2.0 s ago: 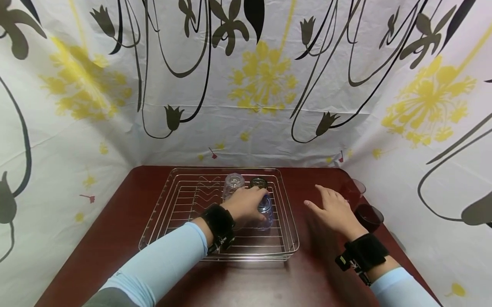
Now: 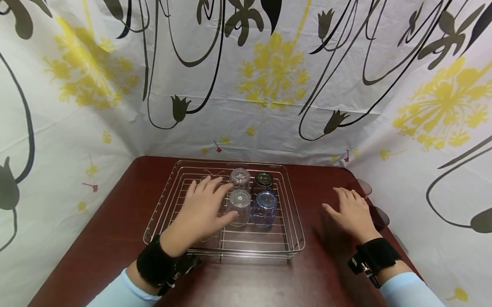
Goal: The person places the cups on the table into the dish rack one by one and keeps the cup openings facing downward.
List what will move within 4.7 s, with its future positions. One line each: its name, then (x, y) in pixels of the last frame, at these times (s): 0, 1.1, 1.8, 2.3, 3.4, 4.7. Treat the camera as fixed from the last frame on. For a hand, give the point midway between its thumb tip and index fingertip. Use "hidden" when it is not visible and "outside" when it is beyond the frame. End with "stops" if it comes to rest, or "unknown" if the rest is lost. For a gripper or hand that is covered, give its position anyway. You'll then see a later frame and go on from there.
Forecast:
dark smoky plastic cup: (379, 219) (379, 219) (355, 225) (353, 224) (337, 216) (291, 195)
left hand: (237, 200) (225, 205) (222, 205) (221, 203) (225, 189) (236, 180)
right hand: (332, 197) (355, 204) (364, 209) (364, 211) (344, 203) (308, 178)

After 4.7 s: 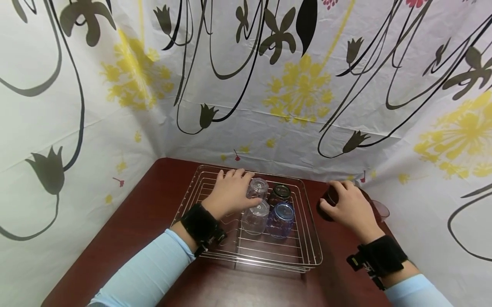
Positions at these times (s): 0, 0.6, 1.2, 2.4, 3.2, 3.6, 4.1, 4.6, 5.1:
dark smoky plastic cup: (329, 203) (310, 196) (292, 193) (267, 195) (267, 197) (266, 196) (265, 194) stops
left hand: (260, 187) (262, 191) (263, 193) (267, 202) (265, 202) (262, 200) (260, 195) (266, 191) (274, 190)
right hand: (329, 192) (310, 187) (291, 185) (268, 185) (271, 189) (274, 194) (273, 198) (272, 200) (268, 200)

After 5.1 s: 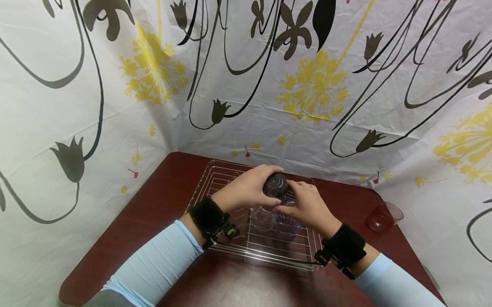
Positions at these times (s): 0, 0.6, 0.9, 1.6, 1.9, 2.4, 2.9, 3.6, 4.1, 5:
dark smoky plastic cup: (277, 188) (264, 184) (252, 176) (226, 167) (225, 169) (226, 171) (227, 176) stops
left hand: (285, 187) (272, 183) (258, 174) (232, 166) (230, 167) (230, 169) (232, 174) stops
right hand: (279, 198) (292, 193) (312, 191) (344, 197) (344, 202) (345, 206) (345, 209) (344, 211) (345, 214) (348, 216)

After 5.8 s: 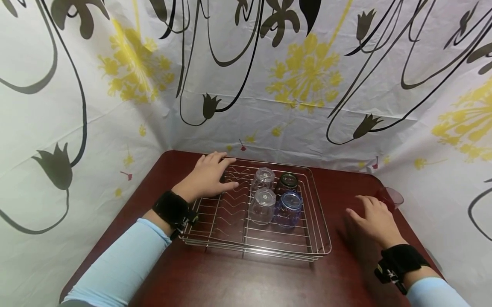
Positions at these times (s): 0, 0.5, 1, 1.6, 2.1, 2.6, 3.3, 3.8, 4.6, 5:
translucent pink plastic cup: (390, 199) (390, 199) (390, 199) (390, 199) (390, 199) (390, 199) (370, 191) (370, 192) (365, 187) (360, 183)
left hand: (239, 171) (249, 188) (252, 198) (260, 207) (258, 208) stops
right hand: (356, 204) (364, 199) (374, 195) (378, 192) (381, 193) (381, 189) (382, 188) (380, 191) (367, 185) (359, 183)

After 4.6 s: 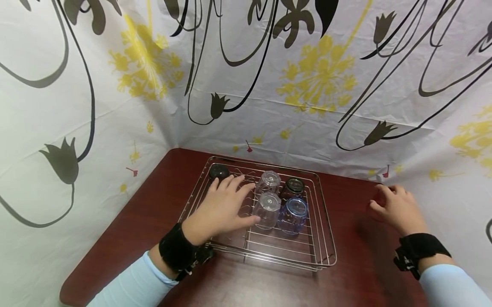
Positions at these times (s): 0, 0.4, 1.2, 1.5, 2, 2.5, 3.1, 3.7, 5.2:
translucent pink plastic cup: (381, 202) (375, 197) (348, 194) (329, 194) (304, 197) (287, 201) (266, 207) (265, 208) (261, 202)
right hand: (378, 194) (369, 192) (343, 190) (325, 190) (299, 195) (282, 196) (267, 202) (265, 202) (275, 206)

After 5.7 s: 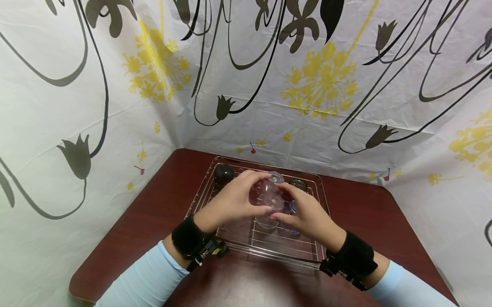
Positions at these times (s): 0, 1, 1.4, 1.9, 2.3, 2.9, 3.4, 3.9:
translucent pink plastic cup: (267, 196) (261, 194) (248, 189) (231, 181) (225, 180) (221, 180) (220, 183) (221, 186)
left hand: (274, 194) (270, 193) (257, 188) (241, 181) (233, 180) (229, 180) (229, 184) (229, 187)
right hand: (277, 203) (281, 198) (304, 185) (318, 182) (333, 181) (338, 186) (340, 191) (339, 195)

